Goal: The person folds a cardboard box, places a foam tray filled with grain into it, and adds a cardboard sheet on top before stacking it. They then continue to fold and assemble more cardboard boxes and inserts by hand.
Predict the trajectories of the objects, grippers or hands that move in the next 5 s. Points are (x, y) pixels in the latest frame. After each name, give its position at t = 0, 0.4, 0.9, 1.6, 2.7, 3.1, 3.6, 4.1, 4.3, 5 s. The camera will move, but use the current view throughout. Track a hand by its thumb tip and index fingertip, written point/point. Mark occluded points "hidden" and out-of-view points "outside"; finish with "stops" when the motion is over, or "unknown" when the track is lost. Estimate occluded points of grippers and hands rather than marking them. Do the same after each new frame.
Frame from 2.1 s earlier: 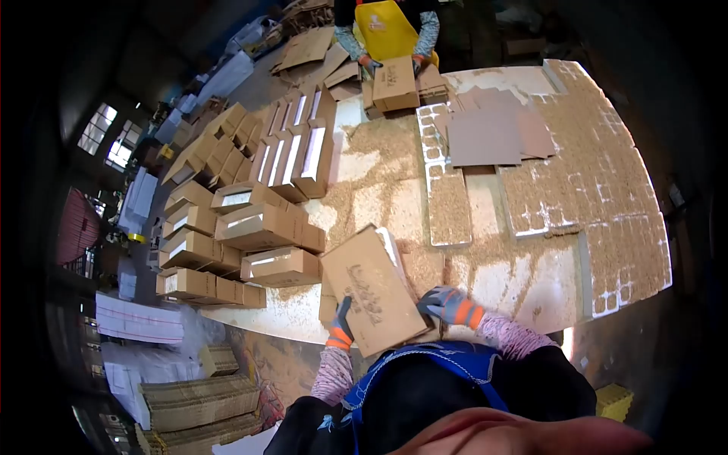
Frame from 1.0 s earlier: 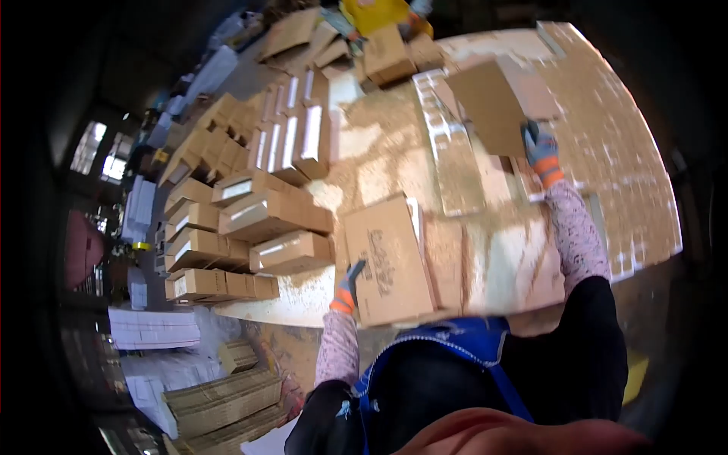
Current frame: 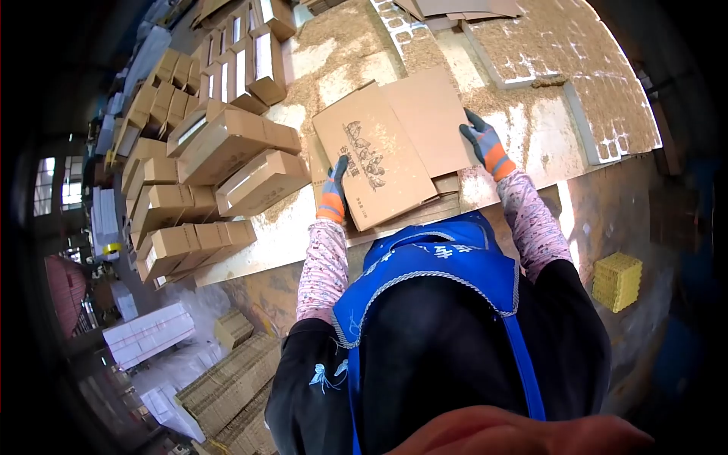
printed cardboard box: (373, 156) (377, 158) (380, 153) (366, 156) (364, 156) (362, 151) (367, 145) (365, 146) (367, 145) (369, 139)
plain cardboard sheet: (427, 122) (422, 133) hidden hidden hidden hidden (369, 142) (377, 145) (384, 141) (366, 132)
left hand: (341, 160)/(348, 158) (346, 161)/(351, 156) (341, 160)/(347, 161) (338, 170)/(350, 162) (381, 178)/(391, 185) (339, 168)/(335, 152) (351, 131)/(331, 136) (363, 159)/(346, 154) (363, 157)/(345, 150) (316, 141)/(318, 144)
right hand: (462, 125)/(462, 109) (427, 141)/(424, 129) (433, 145)/(422, 137) (403, 147)/(394, 146) (428, 179)/(421, 126) (428, 173)/(427, 114) (399, 125)/(407, 83) (398, 124)/(409, 89) (439, 129)/(440, 120) (422, 136)/(421, 125)

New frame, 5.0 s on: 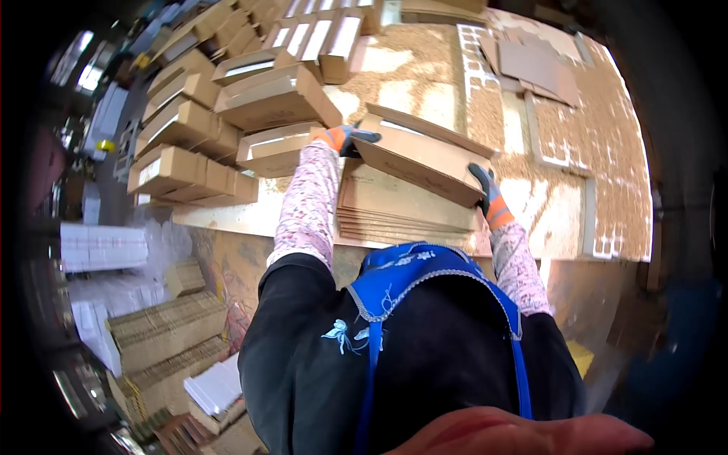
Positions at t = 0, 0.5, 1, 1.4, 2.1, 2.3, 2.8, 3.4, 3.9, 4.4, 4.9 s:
printed cardboard box: (423, 157) (408, 167) (277, 199) (283, 187) (291, 181) stops
plain cardboard sheet: (427, 150) (409, 162) (275, 196) (284, 184) (289, 176) (289, 176) hidden hidden hidden hidden hidden
printed cardboard box: (398, 198) (398, 198) (398, 198) (398, 198) (398, 198) (406, 185) (465, 197) (507, 192) (553, 188) (562, 195) (570, 196)
left hand: (374, 136)/(372, 140) (355, 162)/(356, 145) (234, 205)/(242, 198) (255, 187)/(256, 179) (278, 200)/(290, 201) (341, 205)/(342, 208) (387, 205)/(381, 223) (458, 218)/(439, 190) (490, 175)/(467, 171) (495, 178)/(470, 181) (522, 207)/(514, 172)
right hand: (472, 175)/(472, 165) (477, 174)/(476, 159) (321, 172)/(327, 169) (304, 194)/(318, 171) (413, 193)/(418, 181) (475, 213)/(494, 205) (504, 232)/(507, 228) (547, 230)/(561, 228) (592, 198)/(594, 195) (577, 185)/(590, 146) (576, 194)/(576, 183)

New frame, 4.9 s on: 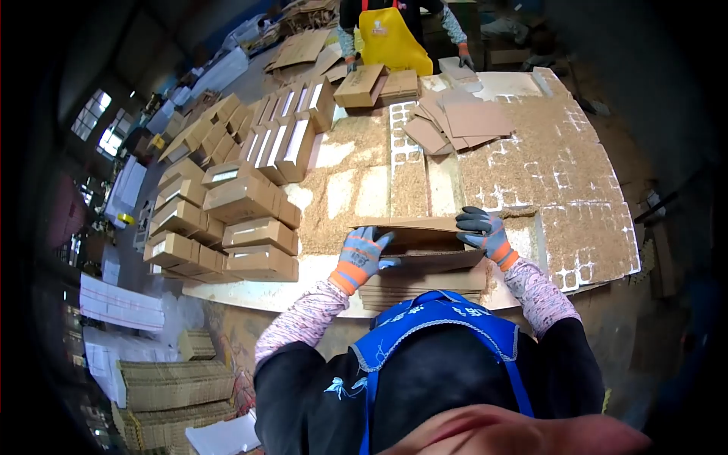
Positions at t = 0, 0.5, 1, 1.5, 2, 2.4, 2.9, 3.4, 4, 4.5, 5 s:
printed cardboard box: (419, 245) (423, 243) (436, 247) (446, 244) (444, 247) (414, 206) (406, 233) (420, 235) (398, 246) (392, 245) (392, 243)
white foam tray with grain: (565, 245) (565, 245) (565, 245) (554, 249) (544, 251) (537, 251) (466, 216) (460, 225) (413, 249) stops
small bunch of cardboard sheets: (427, 134) (427, 134) (427, 134) (427, 134) (427, 134) (427, 134) (427, 134) (427, 134) (427, 134) (425, 133) (485, 182)
left hand: (397, 265)/(388, 236) (399, 238)/(396, 210) (409, 267)/(415, 219) (410, 263)/(418, 218) (406, 265)/(417, 218) (383, 216)/(389, 208) (378, 240)/(393, 238) (387, 241)/(400, 238) (365, 263)/(385, 255) stops
right hand: (464, 239)/(461, 229) (465, 235)/(460, 231) (465, 243)/(465, 229) (565, 276)/(578, 290) (546, 288)/(554, 275) (541, 276)/(542, 264) (488, 256)/(496, 227) (457, 269)/(470, 238) (435, 235)/(428, 233) (437, 142)/(435, 148) (514, 200)/(514, 199)

